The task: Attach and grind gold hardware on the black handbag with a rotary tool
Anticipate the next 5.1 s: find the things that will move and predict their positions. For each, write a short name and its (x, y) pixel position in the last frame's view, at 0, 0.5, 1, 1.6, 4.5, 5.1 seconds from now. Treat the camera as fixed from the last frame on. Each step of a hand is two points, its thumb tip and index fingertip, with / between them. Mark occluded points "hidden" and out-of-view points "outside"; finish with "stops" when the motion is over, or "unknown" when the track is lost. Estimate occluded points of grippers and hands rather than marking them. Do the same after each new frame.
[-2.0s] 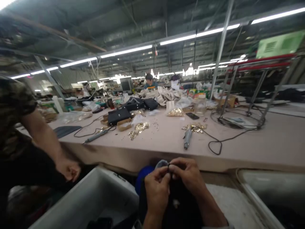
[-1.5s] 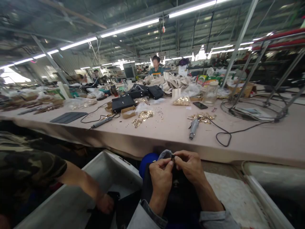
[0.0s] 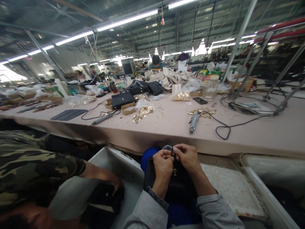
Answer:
black handbag: (175, 183) (177, 184) (176, 184) (177, 176) hidden (149, 157)
left hand: (174, 158)/(173, 153) (176, 158)/(174, 153) (175, 158)/(175, 155) (177, 153)/(179, 153) unknown
right hand: (173, 148)/(173, 149) (174, 149)/(174, 151) (173, 151)/(173, 153) (176, 147)/(176, 149) (135, 121)/(134, 120) (169, 130)/(171, 129)

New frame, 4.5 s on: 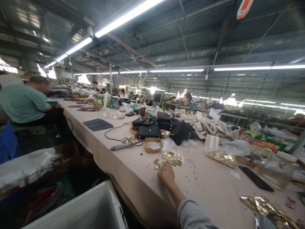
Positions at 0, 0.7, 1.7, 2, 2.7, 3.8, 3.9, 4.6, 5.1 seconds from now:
right hand: (162, 174)/(160, 171) outside outside outside outside outside outside outside outside

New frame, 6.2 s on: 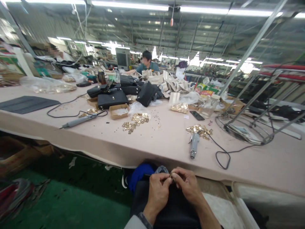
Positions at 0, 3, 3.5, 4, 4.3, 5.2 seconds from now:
black handbag: (171, 208) hidden hidden (172, 182) (170, 203) (167, 206)
gold metal clasp plate: (172, 177) hidden hidden (169, 172) (167, 174) (167, 176)
grey corded rotary tool: (194, 144) (183, 124) (184, 124) (193, 126) (203, 149) (197, 157)
right hand: (172, 174)/(171, 180) (181, 116)/(182, 119) (183, 116)/(183, 119) (190, 117)/(192, 120) (194, 139)/(197, 138) (186, 150)/(189, 147)

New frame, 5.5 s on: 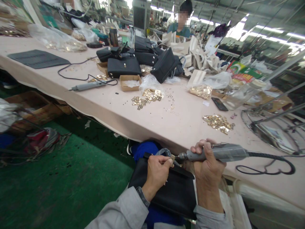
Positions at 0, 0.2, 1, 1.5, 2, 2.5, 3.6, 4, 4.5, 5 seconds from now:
grey corded rotary tool: (215, 153) (216, 154) (218, 157) (214, 158) (251, 167) (251, 169) (242, 167) (243, 167) (242, 167) (240, 166)
left hand: (171, 160)/(175, 165) (171, 159)/(174, 164) (171, 158)/(174, 166) (172, 162)/(175, 165) (171, 161)/(162, 149) (173, 161)/(165, 150) (172, 161)/(169, 156) (171, 160)/(168, 157) (172, 160)/(169, 156) (166, 156)/(169, 161)
right hand: (205, 144)/(209, 141) (205, 144)/(209, 142) (206, 147)/(210, 145) (192, 147)/(201, 145) (250, 152)/(263, 155) (238, 155)/(247, 151) (227, 153)/(232, 150) (228, 154)/(233, 151) (226, 154)/(232, 151) (225, 153)/(230, 151)

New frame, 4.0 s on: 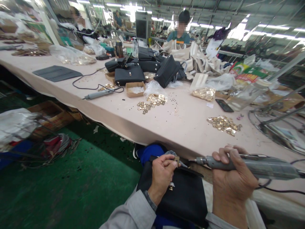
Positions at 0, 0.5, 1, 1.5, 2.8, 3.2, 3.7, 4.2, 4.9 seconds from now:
black handbag: (175, 193) (175, 193) (176, 194) (176, 193) (177, 193) (177, 192) (180, 192) (181, 196) (178, 194)
gold metal clasp plate: (177, 160) (177, 161) hidden hidden (177, 164) (177, 164) (180, 167) stops
grey corded rotary tool: (246, 165) (246, 166) (244, 165) (239, 164) (207, 129) (209, 131) stops
left hand: (177, 162)/(174, 158) (178, 161)/(175, 158) (172, 157)/(175, 163) (175, 166)/(176, 160) (178, 162)/(176, 160) (179, 162)/(177, 159) (181, 164)/(181, 161) (180, 163)/(179, 160) (179, 164)/(181, 162)
right hand: (231, 153)/(237, 151) (230, 153)/(235, 150) (229, 152)/(234, 150) (228, 151)/(233, 151) (203, 126)/(209, 130) (195, 144)/(194, 143) (183, 158)/(179, 159) (184, 166)/(182, 161) (183, 159)/(181, 158)

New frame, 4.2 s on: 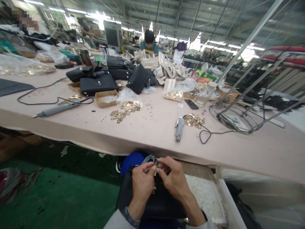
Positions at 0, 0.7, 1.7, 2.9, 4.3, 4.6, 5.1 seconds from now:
left hand: (156, 166)/(155, 164) (155, 167)/(157, 165) (153, 168)/(156, 171) (156, 165)/(159, 167) stops
right hand: (159, 168)/(157, 163) (157, 162)/(156, 161) stops

